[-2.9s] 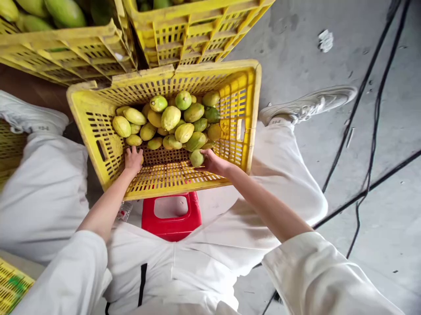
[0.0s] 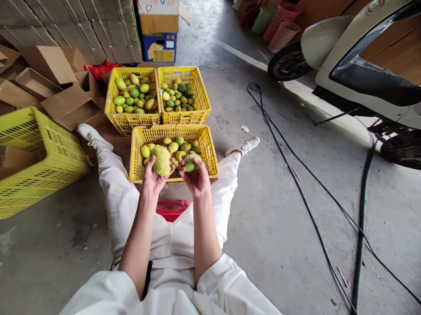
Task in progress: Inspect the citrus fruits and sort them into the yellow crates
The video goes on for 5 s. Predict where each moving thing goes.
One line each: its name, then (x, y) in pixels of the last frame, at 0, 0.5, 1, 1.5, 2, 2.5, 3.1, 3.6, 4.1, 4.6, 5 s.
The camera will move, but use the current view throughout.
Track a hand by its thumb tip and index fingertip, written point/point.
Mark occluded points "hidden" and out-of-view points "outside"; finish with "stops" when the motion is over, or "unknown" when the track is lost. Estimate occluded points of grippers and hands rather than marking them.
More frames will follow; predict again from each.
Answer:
left hand: (154, 152)/(165, 148) (153, 150)/(165, 148) (150, 149)/(166, 148) (154, 152)/(162, 146) (152, 153)/(159, 144) (152, 156)/(160, 146) (153, 152)/(164, 150) (144, 149)/(159, 145) (151, 147)/(164, 146) (153, 152)/(161, 143) (151, 152)/(165, 144)
right hand: (194, 157)/(194, 153) (197, 155)/(196, 152) (199, 155)/(197, 147) (204, 156)/(201, 144) (206, 156)/(201, 143) (198, 156)/(196, 146) (204, 153)/(198, 150) (199, 153)/(198, 152) (205, 151)/(194, 146) (208, 153)/(200, 140) (200, 152)/(194, 150)

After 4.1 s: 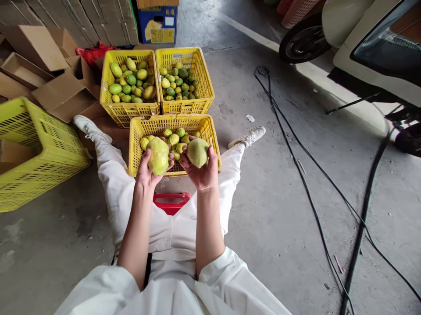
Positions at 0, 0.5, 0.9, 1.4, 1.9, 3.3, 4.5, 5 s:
large yellow-green lemon: (158, 157) (161, 150) (161, 154) (158, 157) (157, 156) (165, 167) (162, 156) (164, 154)
small pale green lemon: (198, 152) (196, 151) (193, 156) (185, 159) (199, 154) (187, 166) (197, 158) (201, 150)
left hand: (146, 141)/(161, 139) (150, 146)/(158, 136) (147, 146)/(162, 138) (148, 148)/(160, 144) (148, 147)/(160, 141) (160, 156)/(167, 154) (152, 147)/(164, 140) (150, 146)/(161, 140)
right hand: (206, 145)/(193, 139) (208, 147)/(201, 132) (201, 146)/(194, 143) (190, 149)/(188, 146) (205, 147)/(198, 140) (188, 155)/(188, 155) (204, 150)/(195, 142) (211, 145)/(206, 133)

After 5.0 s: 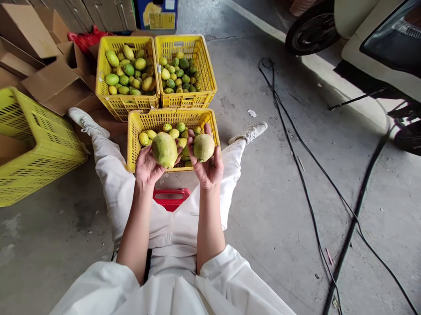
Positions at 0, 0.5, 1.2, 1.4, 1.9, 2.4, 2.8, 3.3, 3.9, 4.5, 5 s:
small pale green lemon: (203, 147) (192, 148) (195, 145) (199, 149) (196, 144) (202, 152) (210, 148) (214, 151) (213, 151) (198, 145) (199, 149)
left hand: (149, 142)/(161, 135) (150, 144)/(160, 138) (150, 143)/(161, 133) (148, 142)/(163, 136) (151, 143)/(162, 132) (154, 145)/(165, 133) (156, 143)/(169, 139) (144, 139)/(160, 133) (148, 142)/(160, 133) (152, 144)/(162, 135) (153, 143)/(166, 139)
right hand: (215, 141)/(209, 129) (202, 145)/(197, 135) (205, 148)/(206, 132) (203, 145)/(201, 134) (206, 145)/(203, 137) (213, 146)/(209, 141) (222, 141)/(212, 136) (225, 150)/(216, 135) (226, 151)/(213, 137) (211, 147)/(202, 136) (210, 143)/(204, 138)

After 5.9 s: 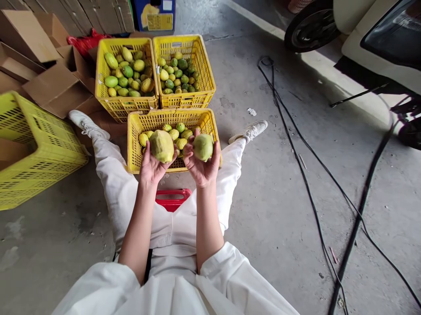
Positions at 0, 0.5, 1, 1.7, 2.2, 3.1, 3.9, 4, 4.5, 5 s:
large yellow-green lemon: (162, 146) (155, 144) (160, 148) (157, 167) (159, 162) (123, 63) stops
small pale green lemon: (203, 147) (196, 142) (191, 144) (182, 124) hidden hidden hidden hidden hidden hidden
left hand: (149, 141)/(162, 135) (143, 140)/(155, 131) (145, 141)/(158, 135) (153, 159)/(153, 158) (148, 152)/(153, 150) (159, 158)/(158, 159) (172, 155)/(165, 153) (179, 154)/(171, 151) (172, 168)/(177, 164) (166, 166)/(169, 160)
right hand: (209, 140)/(203, 135) (207, 140)/(199, 128) (203, 142)/(197, 132) (188, 113)/(183, 116) (177, 169)/(178, 162) (188, 168)/(191, 169) (185, 163)/(187, 154) (192, 164)/(192, 163) (199, 164)/(201, 157) (200, 170)/(198, 164)

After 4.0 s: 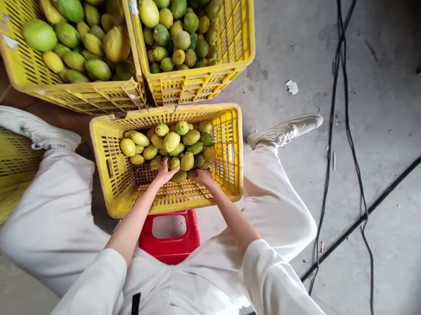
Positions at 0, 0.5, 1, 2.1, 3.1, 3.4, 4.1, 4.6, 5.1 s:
round yellow lemon: hidden hidden hidden hidden (142, 262) (126, 300) (145, 303) (135, 312) outside
bumpy green lemon: hidden hidden hidden (190, 177) (203, 275) outside outside outside outside
left hand: (177, 167)/(167, 158) (169, 183)/(175, 176) (161, 180)/(164, 169) unknown
right hand: (194, 177)/(194, 173) (204, 175)/(206, 163) (204, 181)/(203, 170) (188, 183)/(183, 168) (209, 276)/(197, 255) outside/(204, 299) outside/(214, 303) outside outside

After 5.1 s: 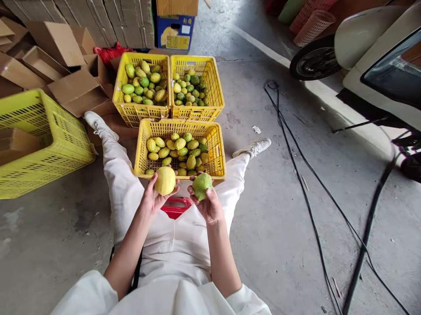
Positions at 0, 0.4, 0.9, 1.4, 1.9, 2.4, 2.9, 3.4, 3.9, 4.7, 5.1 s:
round yellow lemon: (164, 180) (170, 181) (165, 185) (165, 182) (170, 184) (167, 185) (170, 183) (172, 179) (171, 180) (163, 183) (169, 187)
bumpy green lemon: (202, 186) (201, 188) (203, 185) (199, 186) (207, 189) (206, 191) (204, 189) (208, 184) (202, 182) (211, 188) (206, 191)
left hand: (157, 171)/(168, 167) (162, 181)/(165, 167) (157, 171)/(170, 171) (157, 171)/(168, 166) (165, 177)/(173, 166) (162, 176)/(172, 167) (165, 179)/(169, 166) (163, 174)/(170, 167) (160, 174)/(167, 164) (154, 169)/(168, 167) (164, 170)/(171, 173)
right hand: (207, 188)/(202, 172) (207, 184)/(198, 173) (212, 184)/(203, 171) (212, 183)/(201, 172) (218, 182)/(204, 174) (214, 188)/(206, 173) (213, 188)/(201, 173) (219, 183)/(207, 170) (215, 183)/(206, 174) (224, 189)/(210, 174) (218, 184)/(205, 176)

